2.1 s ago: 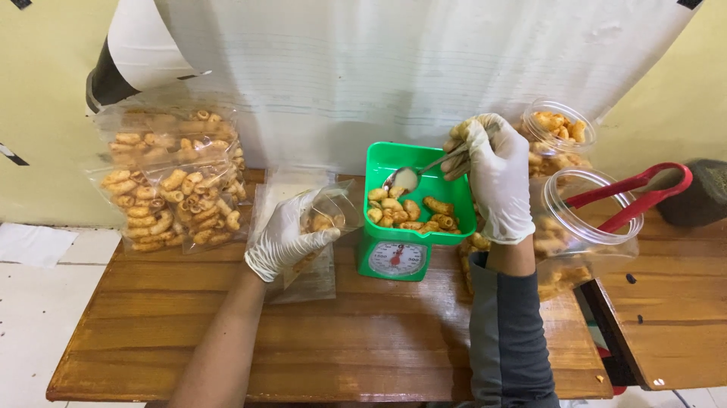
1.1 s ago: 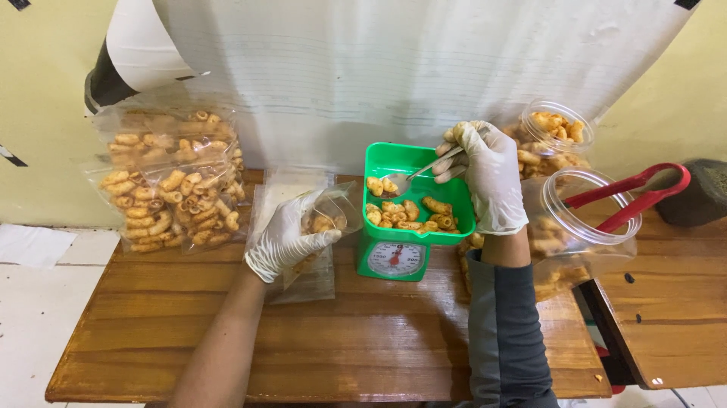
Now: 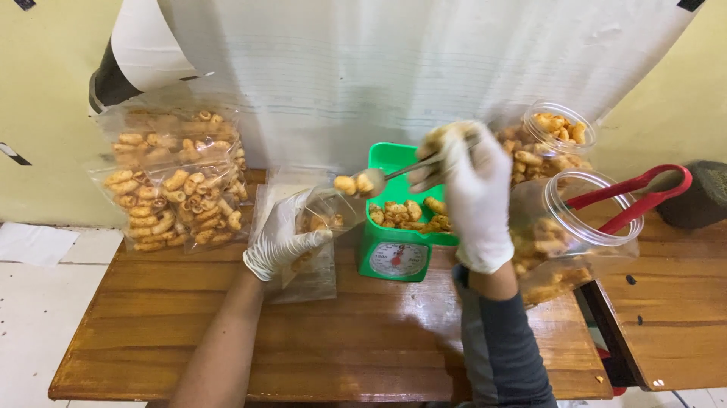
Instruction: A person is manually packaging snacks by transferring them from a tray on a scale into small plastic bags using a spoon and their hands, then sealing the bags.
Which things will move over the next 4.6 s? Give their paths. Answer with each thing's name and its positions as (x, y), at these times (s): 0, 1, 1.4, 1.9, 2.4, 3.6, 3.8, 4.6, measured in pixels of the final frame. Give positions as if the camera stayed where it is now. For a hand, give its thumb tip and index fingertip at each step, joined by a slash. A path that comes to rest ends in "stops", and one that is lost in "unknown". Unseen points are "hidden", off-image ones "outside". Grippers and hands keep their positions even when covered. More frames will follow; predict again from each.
metal spoon: (400, 172) (362, 197) (460, 184) (452, 162) (436, 160) (425, 179) (421, 178) (417, 189)
right hand: (449, 131)/(431, 145) (386, 200)/(375, 202) (513, 141)/(498, 153) (490, 140)/(477, 147) (463, 141)/(455, 147) (445, 144)/(441, 157) (436, 144)/(435, 156) (442, 143)/(439, 151)

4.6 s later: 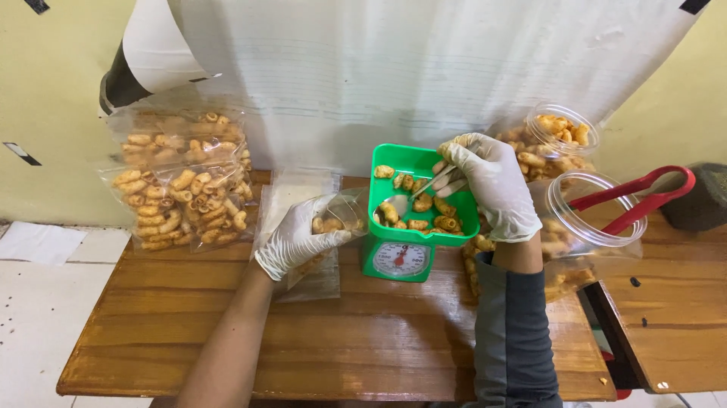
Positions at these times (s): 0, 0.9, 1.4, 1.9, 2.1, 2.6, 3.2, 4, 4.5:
metal spoon: (420, 190) (420, 169) (370, 200) (426, 160) (454, 145) (434, 157) (431, 167) (438, 179) (431, 183)
left hand: (352, 235)/(353, 197) (341, 233)/(350, 214) (339, 249)/(361, 212) (332, 234)/(353, 193) (341, 231)/(355, 196) (344, 226)/(351, 191) (349, 228)/(351, 191) (355, 230)/(353, 199) (357, 232)/(350, 210)
right hand: (445, 145)/(443, 153) (462, 130)/(456, 131) (392, 198)/(381, 192) (471, 152)/(463, 150) (486, 131)/(482, 128) (459, 139)/(458, 139) (456, 139)/(448, 146) (468, 140)/(461, 148) (461, 140)/(458, 147)

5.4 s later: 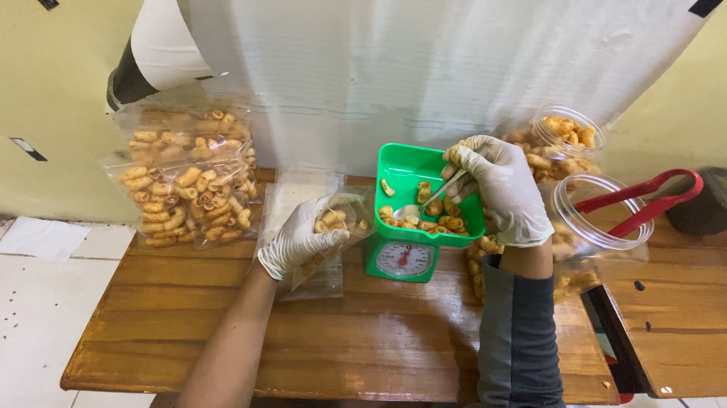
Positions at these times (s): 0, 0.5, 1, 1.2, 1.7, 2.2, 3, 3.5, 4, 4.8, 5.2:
metal spoon: (432, 198) (439, 178) (427, 193) (429, 192) (433, 184) (441, 166) (362, 201) (351, 207) (373, 189) (430, 181) (425, 192)
left hand: (353, 233)/(358, 201) (355, 235)/(360, 201) (357, 235)/(361, 204) (357, 238)/(360, 208) (357, 237)/(360, 204) (355, 235)/(359, 201) (334, 227)/(358, 193) (342, 238)/(363, 201) (331, 242)/(355, 199) (341, 229)/(358, 191) (346, 243)/(360, 198)
right hand: (455, 149)/(452, 158) (470, 138)/(466, 144) (447, 147)/(442, 157) (449, 146)/(444, 156) (466, 137)/(461, 146) (485, 124)/(479, 130) (384, 199)/(373, 198) (370, 197)/(364, 201) (411, 180)/(402, 174) (453, 143)/(450, 152) (450, 145)/(444, 157)

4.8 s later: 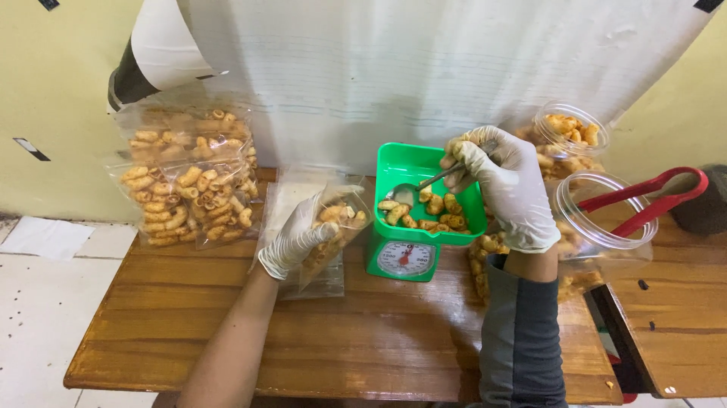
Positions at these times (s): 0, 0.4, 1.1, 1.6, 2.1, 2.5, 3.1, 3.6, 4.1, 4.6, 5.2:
metal spoon: (432, 180) (427, 191) (432, 180) (403, 177) (379, 192) (362, 202) (345, 207) (350, 217) (351, 215) (375, 189) (335, 229)
small clear plastic snack bag: (333, 229) (336, 232) (335, 232) (332, 233) (326, 236) (318, 238) (317, 240) (319, 244) (323, 245) (316, 234) (315, 236)
left hand: (342, 228)/(360, 190) (348, 243)/(361, 197) (345, 241)/(360, 196) (338, 240)/(367, 192) (325, 222)/(364, 194) (324, 212)/(357, 199) (295, 205)/(342, 193) (316, 235)/(354, 216) (325, 227)/(355, 213) (317, 198)/(341, 212) (300, 226)/(343, 211)
right hand: (456, 141)/(453, 150) (452, 143)/(446, 155) (469, 134)/(463, 142) (452, 135)/(442, 141) (408, 196)/(395, 188) (385, 200)/(376, 196) (365, 209)/(360, 206) (370, 214)/(362, 209) (373, 211)/(367, 213) (421, 194)/(410, 187) (357, 230)/(343, 219)

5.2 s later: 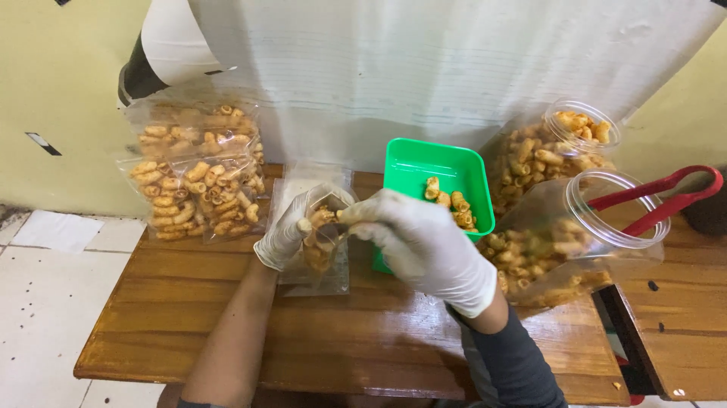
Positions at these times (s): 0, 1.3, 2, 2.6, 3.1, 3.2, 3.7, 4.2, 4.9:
metal spoon: (341, 227) (434, 190) (435, 185) (418, 167) (378, 193) (365, 195) (393, 184) (498, 170) (444, 193)
small clear plastic snack bag: (320, 233) (340, 223) (337, 228) stops
left hand: (306, 223)/(348, 208) (346, 243)/(349, 170) (355, 243)/(365, 188) (356, 247)/(368, 193) (356, 236)/(375, 182) (358, 231)/(372, 178) (343, 231)/(359, 180) (343, 231)/(364, 189) (349, 233)/(364, 189)
right hand: (362, 228)/(349, 216) (462, 142)/(457, 150) (465, 136)/(458, 144) (466, 127)/(460, 131) (393, 195)/(384, 193) (384, 194)/(378, 196) (426, 181)/(415, 180) (530, 139)/(524, 147) (464, 166)/(459, 165)

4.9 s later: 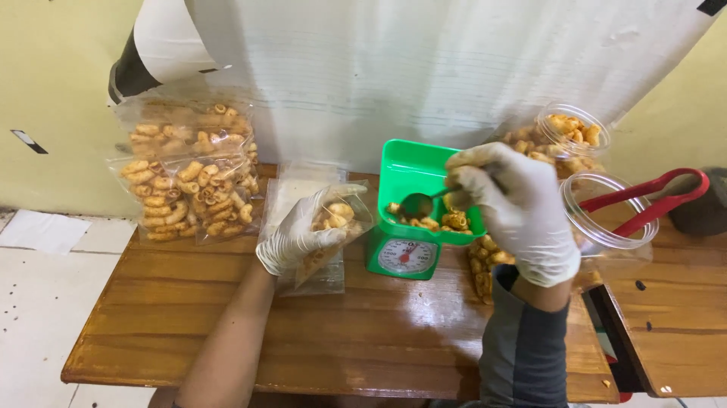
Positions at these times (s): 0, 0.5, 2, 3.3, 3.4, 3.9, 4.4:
metal spoon: (441, 194) (442, 181) (430, 174) (452, 169) (446, 169) (433, 178) (429, 191)
right hand: (461, 167)/(456, 167) (460, 162)/(455, 162) (464, 129)/(459, 137) (487, 126)/(482, 132) (481, 126)/(477, 132) (462, 133)/(461, 140) (451, 143)/(446, 154)

